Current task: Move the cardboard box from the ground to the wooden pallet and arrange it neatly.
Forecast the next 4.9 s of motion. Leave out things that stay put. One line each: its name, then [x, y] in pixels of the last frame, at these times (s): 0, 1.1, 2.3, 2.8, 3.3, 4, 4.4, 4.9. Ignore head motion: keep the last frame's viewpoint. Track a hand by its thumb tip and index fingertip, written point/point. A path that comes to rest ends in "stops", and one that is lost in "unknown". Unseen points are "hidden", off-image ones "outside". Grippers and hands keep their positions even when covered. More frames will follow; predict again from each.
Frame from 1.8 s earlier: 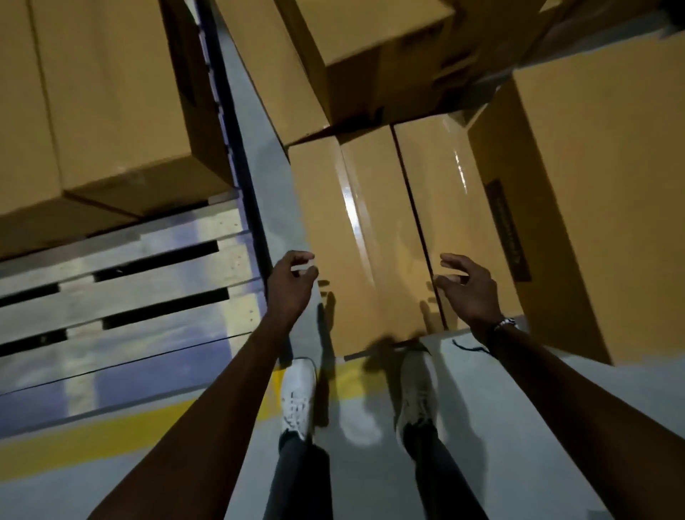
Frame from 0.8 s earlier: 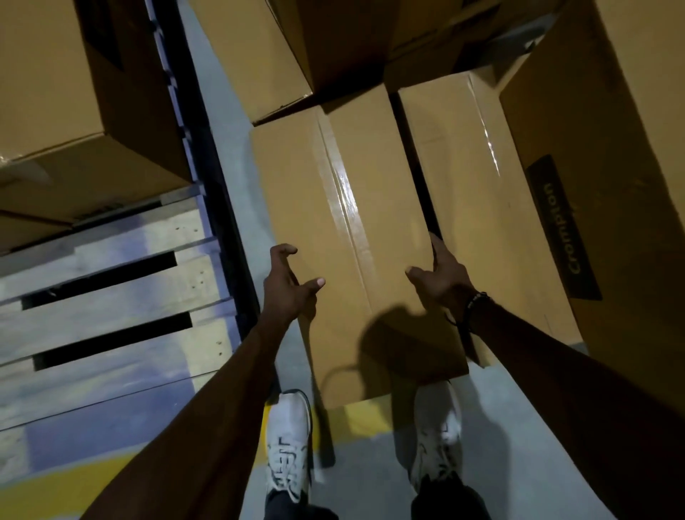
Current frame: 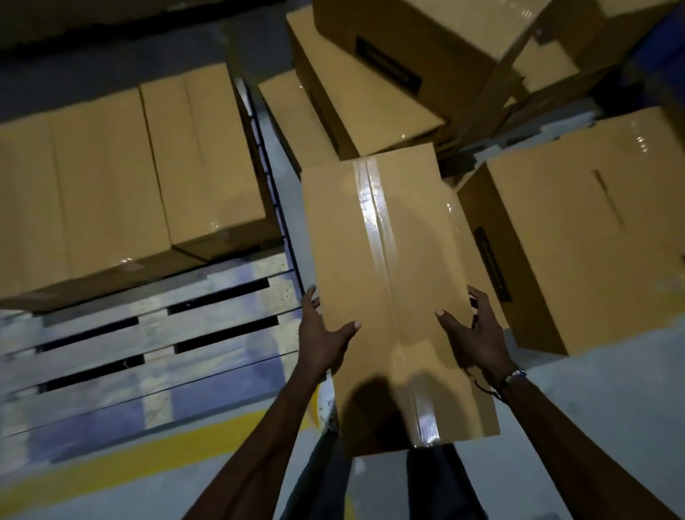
taped brown cardboard box: [394, 300] outside [225, 351] [245, 339] [248, 340] [243, 336] [245, 336] [247, 330]
left hand: [364, 322]/[314, 288] outside [196, 367]/[170, 343] [221, 363]/[196, 341] [223, 362]/[196, 339] [227, 407]/[203, 385] [230, 414]/[211, 391] [232, 405]/[213, 384]
right hand: [440, 311]/[464, 287] outside/[440, 505] [256, 348]/[281, 327] [276, 339]/[295, 319] [278, 340]/[296, 320] [289, 372]/[305, 354] [293, 371]/[305, 354] [295, 365]/[306, 349]

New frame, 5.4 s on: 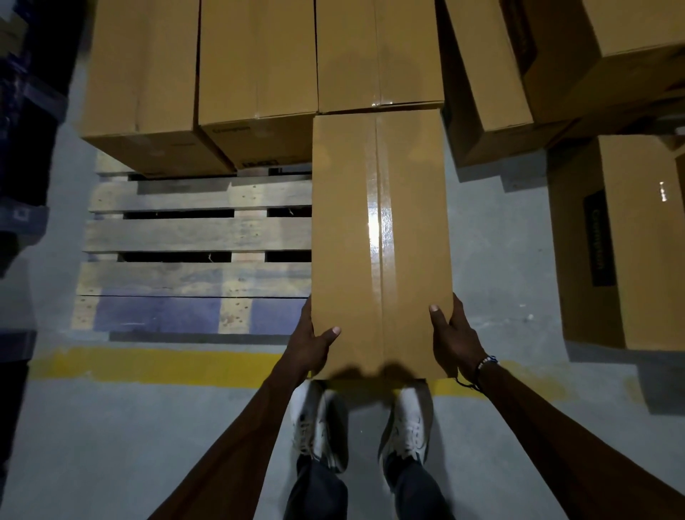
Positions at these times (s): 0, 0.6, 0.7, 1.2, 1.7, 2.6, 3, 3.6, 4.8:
taped brown cardboard box: [379, 54] [379, 54] [379, 54] [379, 54] [379, 54] [379, 54] [379, 54] [379, 54] outside
left hand: [339, 327]/[317, 296] [338, 321]/[315, 291] [337, 312]/[314, 286] [327, 293]/[312, 275] [325, 291]/[310, 269] [307, 164]/[280, 144] [298, 95]/[276, 76] [331, 78]/[312, 67] [341, 80]/[320, 72]
right hand: [435, 304]/[448, 290] [432, 304]/[445, 286] [432, 305]/[447, 283] [428, 300]/[444, 271] [428, 294]/[446, 262] [432, 167]/[465, 135] [414, 99]/[448, 70] [412, 72]/[433, 50] [411, 82]/[431, 60]

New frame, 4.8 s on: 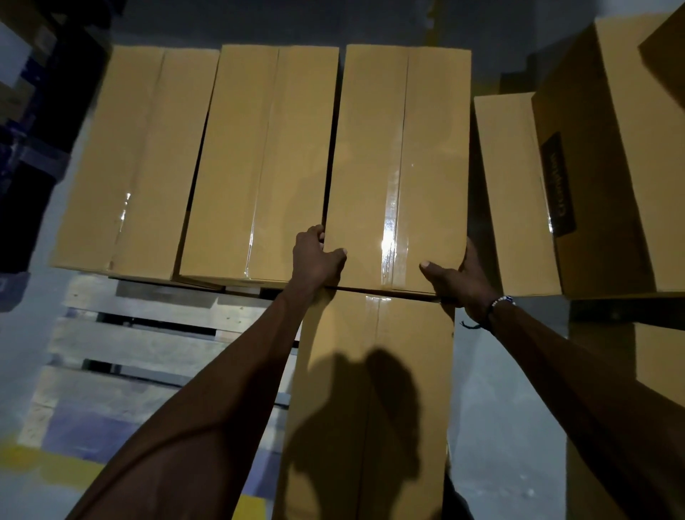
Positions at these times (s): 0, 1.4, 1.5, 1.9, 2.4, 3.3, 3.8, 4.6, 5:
taped brown cardboard box: [400, 166] [399, 139] [399, 139] [398, 140] [404, 145] stops
taped brown cardboard box: [265, 163] [265, 163] [265, 163] [265, 163] [265, 163] [287, 158] [285, 153] [287, 134] [282, 138]
left hand: [345, 254]/[324, 232] [331, 233]/[321, 196] [330, 234]/[329, 206] [324, 244]/[302, 211] [253, 277]/[223, 247] [231, 269]/[186, 248] [226, 266]/[181, 242] [230, 244]/[192, 223] [227, 252]/[204, 246]
right hand: [425, 269]/[452, 238] [427, 236]/[456, 206] [425, 235]/[456, 207] [417, 236]/[453, 209] [334, 251]/[353, 230] [296, 278]/[320, 244] [293, 276]/[310, 247] [303, 251]/[305, 232] [304, 253]/[299, 237]

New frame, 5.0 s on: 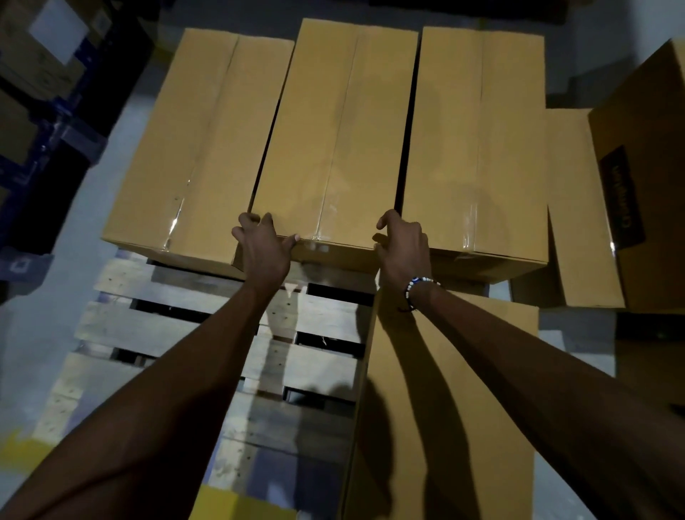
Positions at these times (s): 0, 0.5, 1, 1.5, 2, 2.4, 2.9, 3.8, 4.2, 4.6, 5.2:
taped brown cardboard box: [444, 407] [444, 407] [437, 465] [438, 457] [442, 426] [442, 421] [441, 413] [435, 394] [435, 390] [432, 390] [424, 390]
left hand: [298, 238]/[272, 230] [366, 339]/[333, 317] [389, 463]/[361, 422] [385, 453]/[364, 410] [392, 419]/[370, 384] [392, 417]/[369, 385] [379, 470]/[365, 442] [357, 509]/[346, 470] [355, 506]/[345, 468] [356, 508]/[346, 470] outside
right hand: [385, 243]/[381, 226] [462, 359]/[473, 337] [508, 479]/[541, 446] [516, 482]/[535, 443] [519, 443]/[533, 406] [514, 437]/[532, 403] [510, 506]/[519, 481] outside/[509, 517] outside/[506, 513] outside/[507, 516] outside

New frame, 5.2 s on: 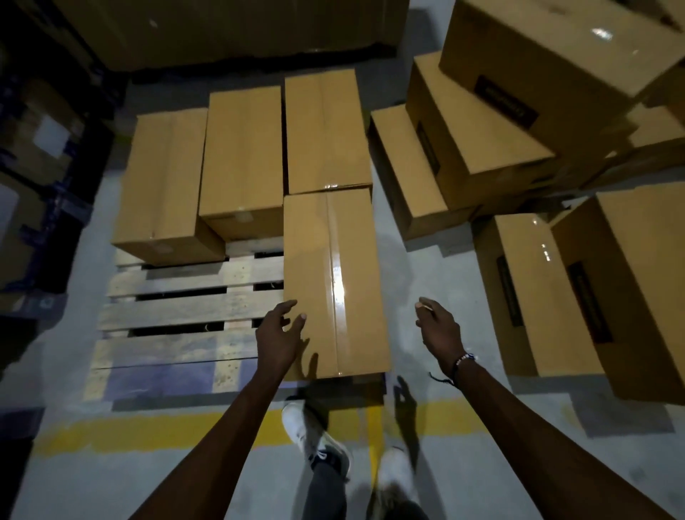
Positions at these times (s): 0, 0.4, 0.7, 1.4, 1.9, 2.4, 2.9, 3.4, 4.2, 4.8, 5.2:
taped brown cardboard box: [637, 281] [637, 281] [637, 281] [637, 281] [637, 281] [637, 281] [637, 281] [597, 298] [648, 294] [561, 334] [439, 422]
left hand: [303, 315]/[296, 304] [316, 324]/[314, 308] [384, 387]/[385, 365] outside outside outside outside [683, 293]/[627, 286] outside outside unknown
right hand: [416, 306]/[417, 303] [620, 350]/[593, 345] outside outside outside outside outside outside outside outside outside

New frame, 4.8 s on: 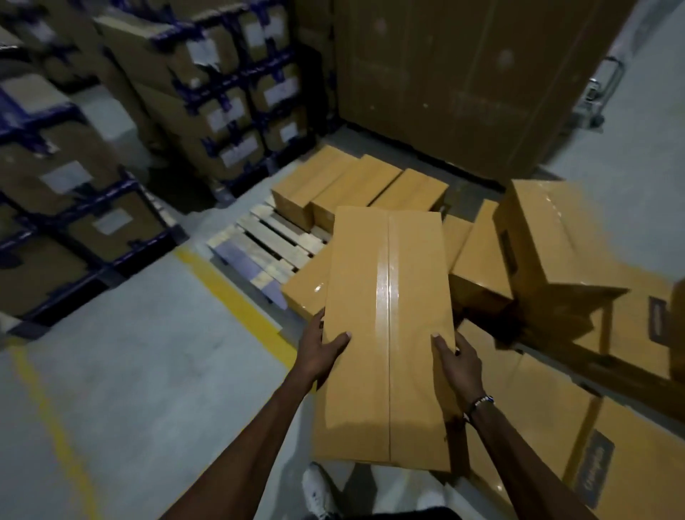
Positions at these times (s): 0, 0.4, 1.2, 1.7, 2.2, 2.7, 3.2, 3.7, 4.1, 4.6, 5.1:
taped brown cardboard box: [387, 335] [295, 304] [235, 212] [236, 198] [255, 225] [284, 257] [290, 260] [300, 258] [303, 254] [304, 252] [306, 247]
left hand: [347, 338]/[333, 314] [236, 306]/[222, 287] [190, 187]/[183, 181] [200, 168]/[199, 160] [230, 187]/[236, 184] [261, 230]/[264, 221] [270, 237]/[274, 228] [276, 242]/[280, 233] [261, 252]/[266, 245] [258, 257]/[261, 253] [260, 251]/[264, 247]
right hand: [437, 337]/[440, 331] [323, 296]/[328, 292] [253, 193]/[260, 197] [243, 181]/[251, 186] [257, 209]/[266, 216] [287, 245]/[296, 248] [294, 252]/[300, 257] [300, 258]/[304, 260] [274, 279]/[297, 268] [264, 290]/[295, 271] [272, 289]/[295, 270]

